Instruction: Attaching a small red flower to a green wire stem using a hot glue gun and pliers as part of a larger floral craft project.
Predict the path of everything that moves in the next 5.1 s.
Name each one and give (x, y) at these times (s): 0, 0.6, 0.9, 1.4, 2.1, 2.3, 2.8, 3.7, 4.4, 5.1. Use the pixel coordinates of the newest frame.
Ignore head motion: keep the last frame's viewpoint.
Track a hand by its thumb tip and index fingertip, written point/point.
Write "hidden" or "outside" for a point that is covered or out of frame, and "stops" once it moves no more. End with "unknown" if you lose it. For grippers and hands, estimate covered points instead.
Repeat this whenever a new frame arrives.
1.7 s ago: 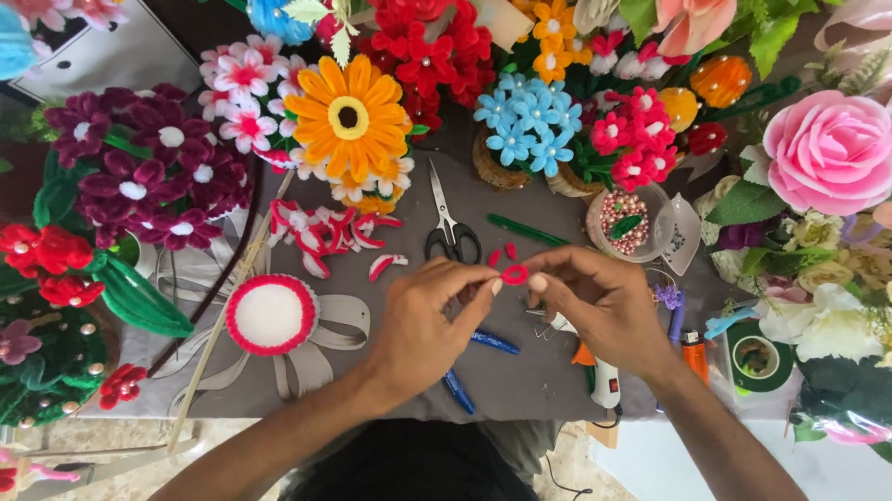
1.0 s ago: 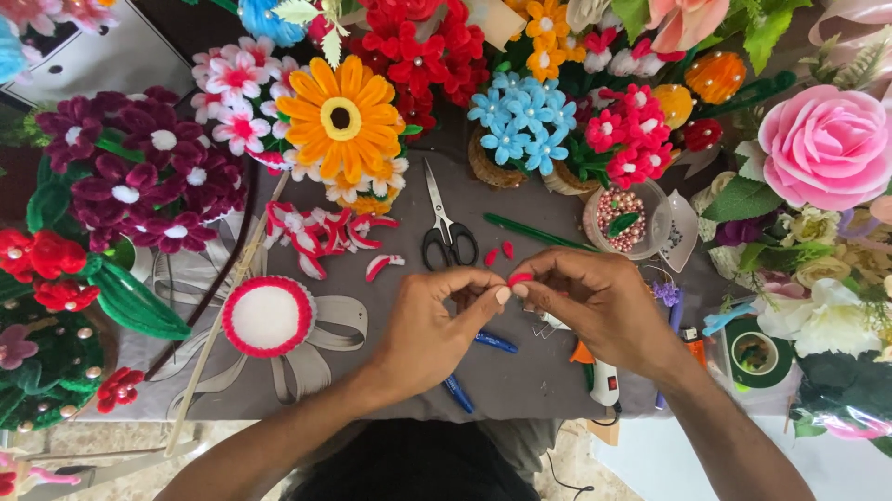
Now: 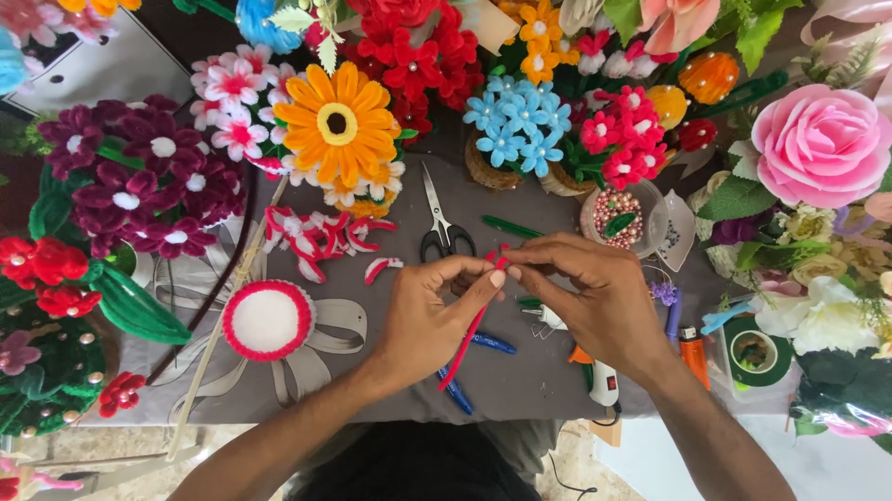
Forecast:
red pipe cleaner: (478, 317) (496, 299) (498, 277) (510, 280) (511, 294) (512, 297) (511, 305) (509, 288) (500, 270) (508, 290)
left hand: (502, 275)/(505, 282) (503, 265)/(506, 261) (490, 257)/(494, 256) (499, 284)/(499, 272) (505, 292)/(506, 296) (507, 299)/(509, 302) (505, 306)/(511, 313) (499, 292)/(502, 301) (495, 271)/(499, 281) (492, 270)/(497, 274)
right hand: (517, 274)/(505, 261) (490, 296)/(497, 274) (512, 292)/(511, 284) (526, 284)/(519, 281) (533, 294)/(522, 295) (534, 298)/(526, 305) (533, 309)/(519, 313) (523, 291)/(514, 288) (507, 273)/(506, 264) (519, 274)/(510, 267)

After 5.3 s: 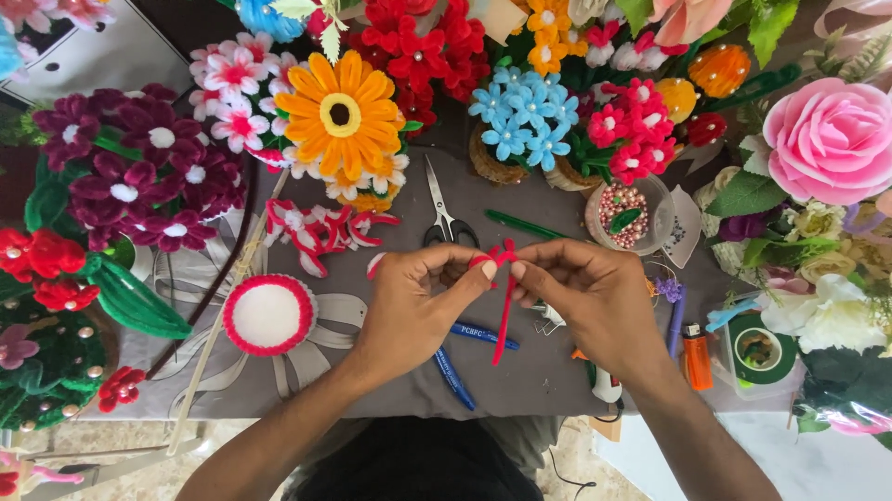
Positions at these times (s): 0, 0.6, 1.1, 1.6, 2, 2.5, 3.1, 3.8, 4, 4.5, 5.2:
red pipe cleaner: (509, 288) (507, 299) (515, 297) (501, 297) (485, 274) (486, 259) (478, 241) (482, 251) (483, 250) (475, 245) (486, 270)
left hand: (495, 262)/(499, 266) (488, 268)/(491, 274) (490, 272)/(494, 276) (492, 275)/(497, 271) (496, 273)/(498, 256) (497, 275)/(500, 254) (485, 258)/(490, 251) (505, 262)/(507, 249) (498, 259)/(505, 250) (492, 259)/(497, 261) (501, 291)/(500, 300)
right hand: (517, 272)/(512, 263) (526, 292)/(503, 284) (530, 299)/(515, 292) (527, 292)/(512, 286) (515, 280)/(508, 267) (510, 270)/(512, 264) (530, 273)/(538, 242) (512, 265)/(511, 251) (514, 260)/(511, 250) (526, 273)/(510, 268) (540, 315)/(516, 304)

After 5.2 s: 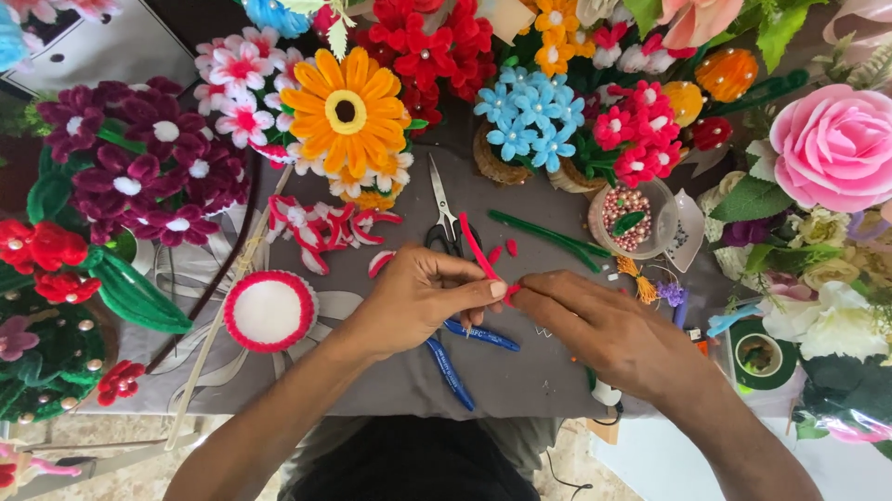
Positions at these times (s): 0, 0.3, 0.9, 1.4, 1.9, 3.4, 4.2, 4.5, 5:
red pipe cleaner: (489, 271) (493, 273) (506, 263) (495, 257) (496, 268) (501, 261) (503, 266) (503, 264) (497, 261)
left hand: (504, 293)/(503, 301) (505, 295)/(502, 302) (518, 300)/(518, 302) (502, 273)/(505, 271) (497, 279)/(504, 297) (502, 279)/(510, 269) (510, 285)/(513, 277) (512, 284)/(514, 287) (506, 277)/(506, 282)
right hand: (542, 318)/(519, 306) (536, 288)/(522, 256) (504, 277)/(500, 279) (518, 293)/(512, 264) (516, 294)/(516, 272) (520, 293)/(519, 270) (522, 299)/(521, 275) (526, 296)/(522, 270) (530, 304)/(532, 257)

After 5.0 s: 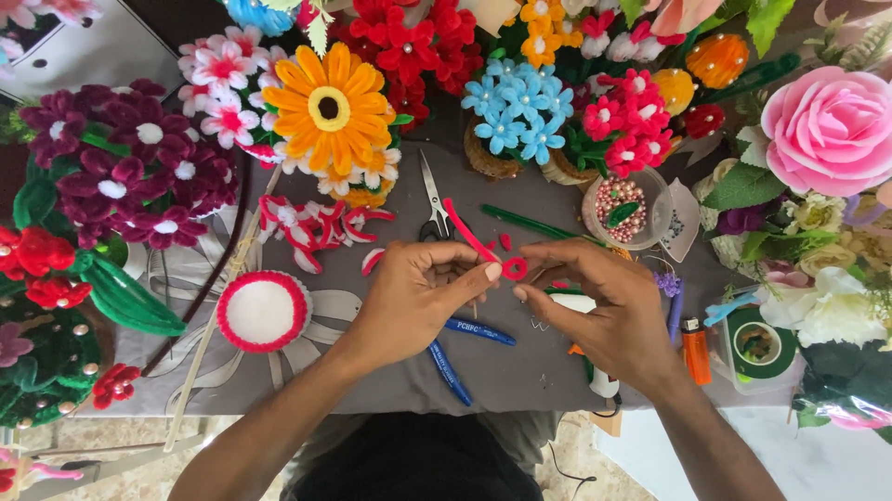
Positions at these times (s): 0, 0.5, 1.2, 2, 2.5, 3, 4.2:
right hand: (522, 297)/(522, 250) (512, 287)/(504, 266) (511, 300)/(506, 267) (522, 289)/(518, 260) (521, 290)/(519, 262) (520, 285)/(520, 257) (516, 272)/(504, 247)

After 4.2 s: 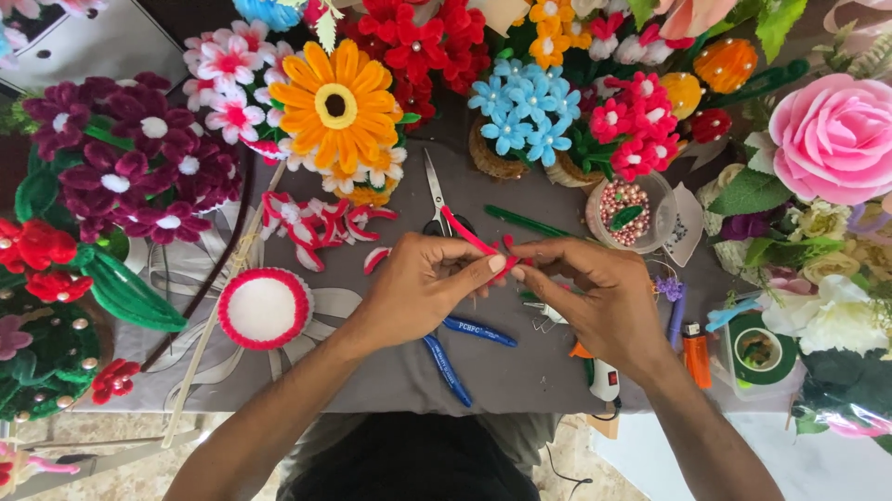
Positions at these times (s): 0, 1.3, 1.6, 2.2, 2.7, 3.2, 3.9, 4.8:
left hand: (502, 261)/(505, 277) (503, 273)/(510, 275) (502, 277)/(509, 280) (503, 277)/(511, 277) (503, 283)/(512, 273) (498, 271)/(503, 280) (500, 277)/(503, 283) (502, 269)/(503, 277)
right hand: (521, 275)/(509, 249) (522, 280)/(518, 254) (522, 286)/(522, 258) (522, 287)/(522, 262) (522, 286)/(521, 263) (517, 291)/(515, 246) (521, 281)/(517, 257) (519, 285)/(512, 254)

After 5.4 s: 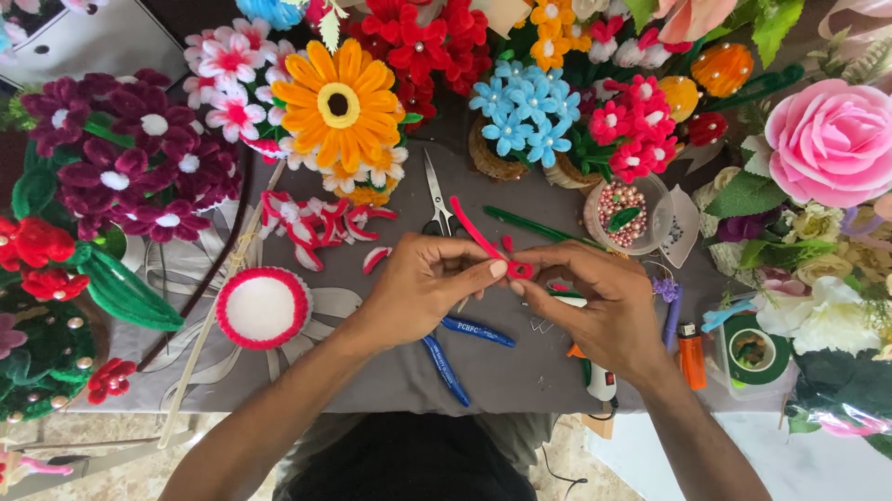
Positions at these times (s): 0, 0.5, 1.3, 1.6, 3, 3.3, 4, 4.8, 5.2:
red pipe cleaner: (492, 252) (494, 255) (499, 268) (490, 271) (495, 268) (492, 262) (498, 264) (484, 261) (486, 266)
left hand: (500, 268)/(501, 276) (509, 270)/(508, 277) (503, 286)/(502, 293) (498, 298)/(497, 301) (510, 282)/(509, 296) (506, 278)/(502, 283) (504, 278)/(507, 282) (502, 278)/(500, 272) (506, 289)/(506, 280)
right hand: (515, 289)/(513, 255) (521, 282)/(516, 261) (519, 297)/(514, 287) (514, 311)/(501, 301) (516, 292)/(509, 285) (526, 288)/(517, 279) (533, 288)/(526, 286) (537, 283)/(531, 257) (523, 288)/(523, 272)

